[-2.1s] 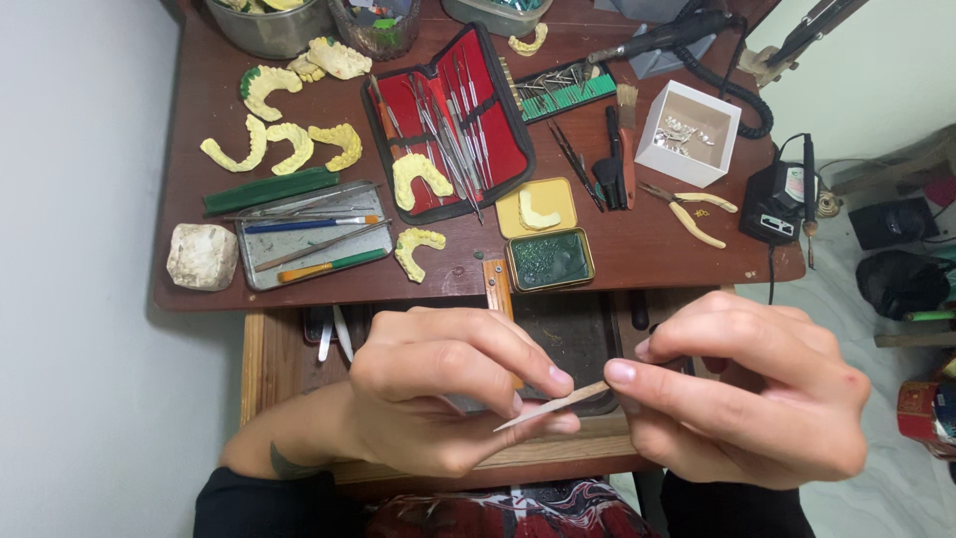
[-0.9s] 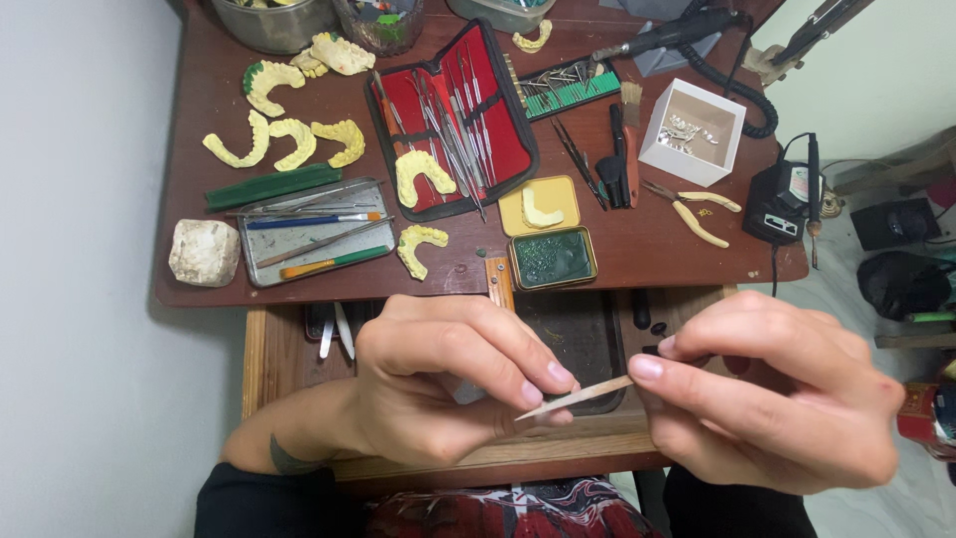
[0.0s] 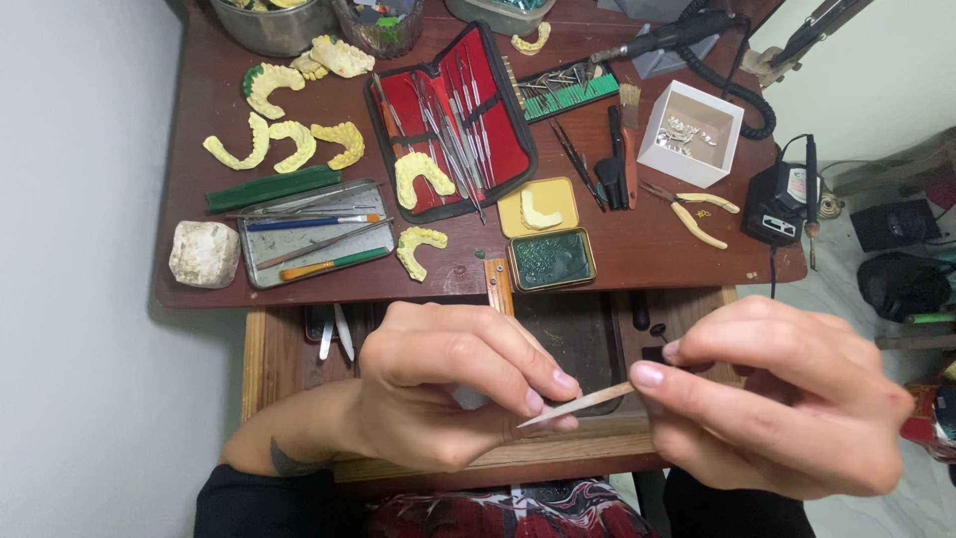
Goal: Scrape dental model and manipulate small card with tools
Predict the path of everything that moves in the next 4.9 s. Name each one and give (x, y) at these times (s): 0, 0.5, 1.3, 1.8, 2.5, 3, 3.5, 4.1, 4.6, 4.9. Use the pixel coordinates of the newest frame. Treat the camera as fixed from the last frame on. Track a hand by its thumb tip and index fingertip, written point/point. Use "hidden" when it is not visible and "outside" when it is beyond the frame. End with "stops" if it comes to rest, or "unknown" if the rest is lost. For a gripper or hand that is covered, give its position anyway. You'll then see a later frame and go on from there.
slim pointed hand file: (592, 399) (652, 381) (578, 385) (647, 363) (592, 377) (590, 367) (615, 365) (584, 376) (636, 364) (619, 372)
small green wax piece: (556, 402) (559, 405) (554, 390) (551, 380) hidden hidden hidden hidden (540, 375) (541, 379)
left hand: (572, 429)/(542, 412) (565, 429)/(528, 406) (553, 408)/(480, 360) (564, 399)/(545, 395) (571, 398)/(515, 327) (577, 388)/(531, 323) (578, 391)/(529, 325) (576, 402)/(532, 334) (558, 406)/(508, 305) (556, 412)/(508, 312)
right hand: (658, 368)/(647, 359) (705, 367)/(702, 347) (645, 375)/(633, 355) (694, 360)/(700, 334) (661, 355)/(646, 350) (647, 372)/(642, 350) (680, 342)/(662, 341) (648, 364)/(637, 348) (680, 348)/(687, 332) (674, 338)/(669, 338)

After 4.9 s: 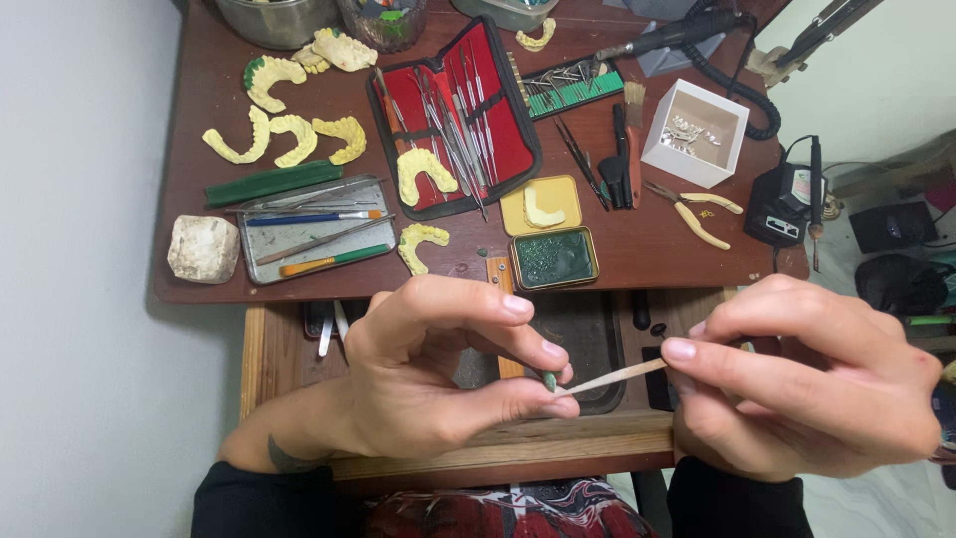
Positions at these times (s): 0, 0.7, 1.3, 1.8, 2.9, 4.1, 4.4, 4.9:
slim pointed hand file: (626, 374) (595, 370) (671, 356) (669, 364) (615, 387) (584, 387) stops
small green wax piece: (548, 381) hidden hidden (552, 393) (552, 400) (568, 400) stops
left hand: (562, 414)/(516, 313) (562, 398)/(525, 314) (568, 406)/(550, 392) (566, 415)/(536, 378) (575, 431)/(541, 393) (586, 419)/(561, 390) stops
right hand: (682, 340)/(677, 340) (658, 342)/(647, 337) (720, 366)/(730, 328) (708, 363)/(723, 334) (669, 373)/(667, 354) (642, 370)/(632, 355) (647, 375)/(638, 359) (643, 380)/(640, 362)

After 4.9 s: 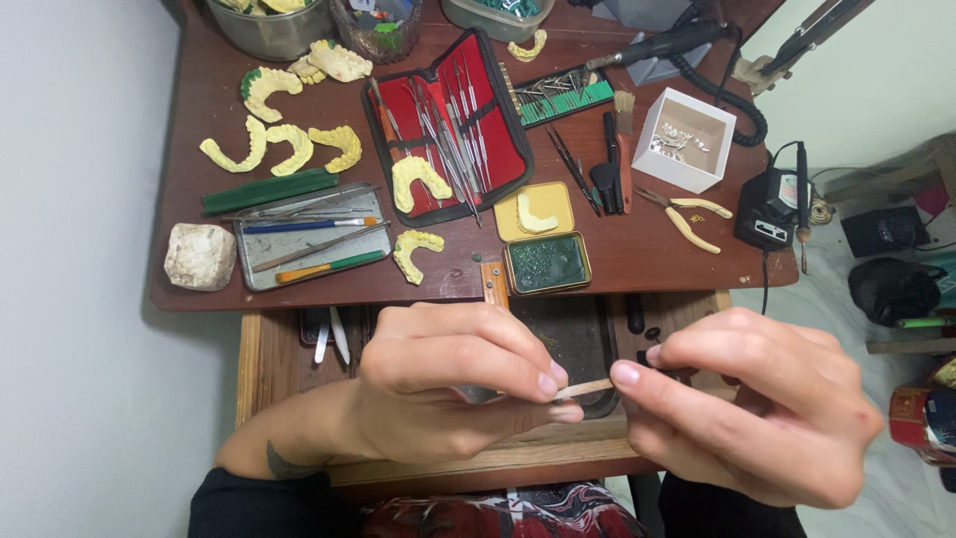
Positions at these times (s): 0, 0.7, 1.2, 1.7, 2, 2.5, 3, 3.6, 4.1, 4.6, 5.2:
slim pointed hand file: (577, 390) (625, 384) (590, 398) (599, 394) (616, 386) (572, 395) (598, 391) (575, 394) (644, 357) (632, 377) (585, 392)
small green wax piece: (556, 402) (549, 404) (540, 400) (553, 395) (549, 397) (548, 396) (552, 401) (549, 391) (546, 382) (541, 398) hidden
left hand: (579, 416)/(552, 390) (571, 439)/(538, 392) (571, 434)/(531, 390) (573, 412)/(544, 391) (572, 414)/(537, 386) (573, 425)/(541, 387) (574, 422)/(542, 395) (572, 425)/(542, 398) (560, 414)/(540, 395) (558, 434)/(521, 401) (550, 424)/(532, 410)
right hand: (633, 379)/(630, 361) (670, 362)/(681, 357) (647, 381)/(648, 363) (659, 375)/(655, 365) (658, 360)/(671, 359) (630, 364)/(622, 361) (655, 367)/(644, 359) (636, 380)/(627, 361) (679, 339)/(697, 324) (680, 359)/(683, 342) (636, 370)/(640, 356)

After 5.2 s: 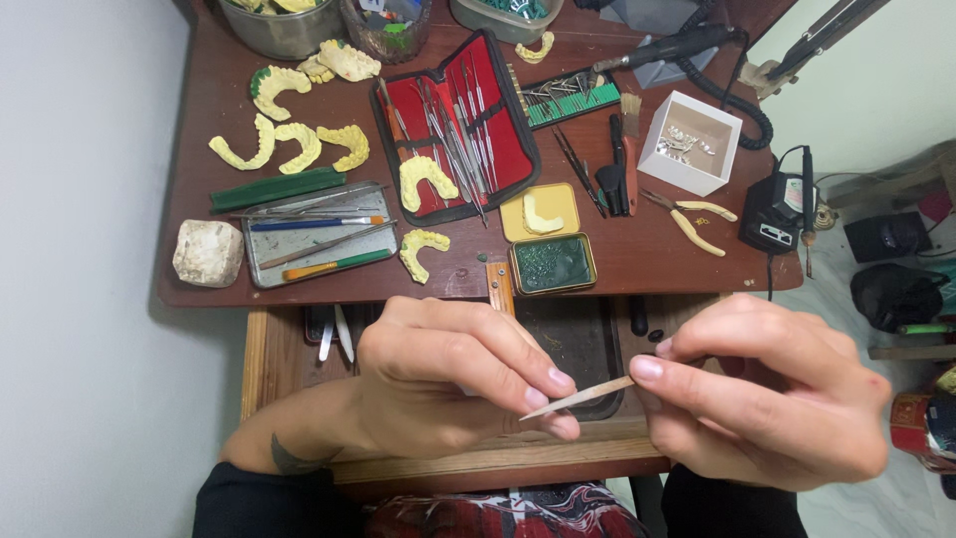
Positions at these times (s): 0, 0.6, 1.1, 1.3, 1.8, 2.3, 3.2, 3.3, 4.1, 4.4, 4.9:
slim pointed hand file: (592, 393) (579, 397) (633, 382) (627, 388) (589, 402) (644, 375) (611, 387) (582, 400) (606, 389) (604, 389) (598, 399)
left hand: (557, 424)/(540, 409) (569, 419)/(511, 413) (565, 442)/(500, 410) (554, 440)/(495, 399) (548, 429)/(500, 405) (565, 430)/(499, 413) (569, 428)/(512, 414) (563, 425)/(520, 413) (573, 421)/(524, 412) (574, 424)/(524, 414) (563, 421)/(525, 414)
right hand: (642, 372)/(647, 358) (640, 375)/(634, 362) (686, 359)/(684, 344) (675, 364)/(679, 350) (642, 364)/(641, 361) (690, 362)/(697, 336) (662, 361)/(660, 351) (638, 372)/(629, 364) (663, 361)/(656, 358) (653, 356)/(648, 356) (657, 373)/(648, 361)

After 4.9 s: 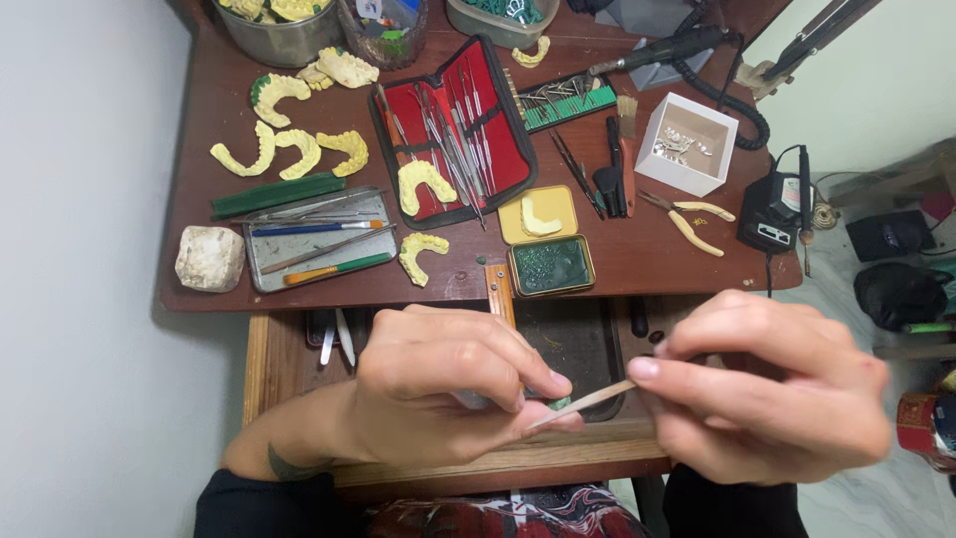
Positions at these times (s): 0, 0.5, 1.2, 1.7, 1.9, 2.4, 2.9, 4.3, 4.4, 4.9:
slim pointed hand file: (595, 398) (630, 383) (599, 386) (594, 393) (642, 378) (638, 383) (588, 407) (604, 409) (631, 402) (635, 369)
small green wax piece: (560, 403) (560, 405) (561, 402) (561, 400) (562, 401) (556, 402) (559, 407) (556, 422) (558, 415) (547, 377)
left hand: (560, 418)/(522, 412) (577, 434)/(519, 409) (583, 424)/(520, 407) (576, 415)/(522, 410) (581, 428)/(517, 412) (569, 434)/(511, 405) (557, 419)/(515, 408) (560, 448)/(514, 411) (558, 441)/(524, 407) (541, 415)/(532, 368)
right hand: (653, 371)/(644, 359) (683, 359)/(680, 348) (658, 357)/(648, 353) (648, 366)/(644, 359) (689, 363)/(693, 349) (688, 361)/(687, 350) (643, 386)/(642, 368) (660, 381)/(655, 365) (668, 375)/(677, 360) (678, 350)/(686, 336)

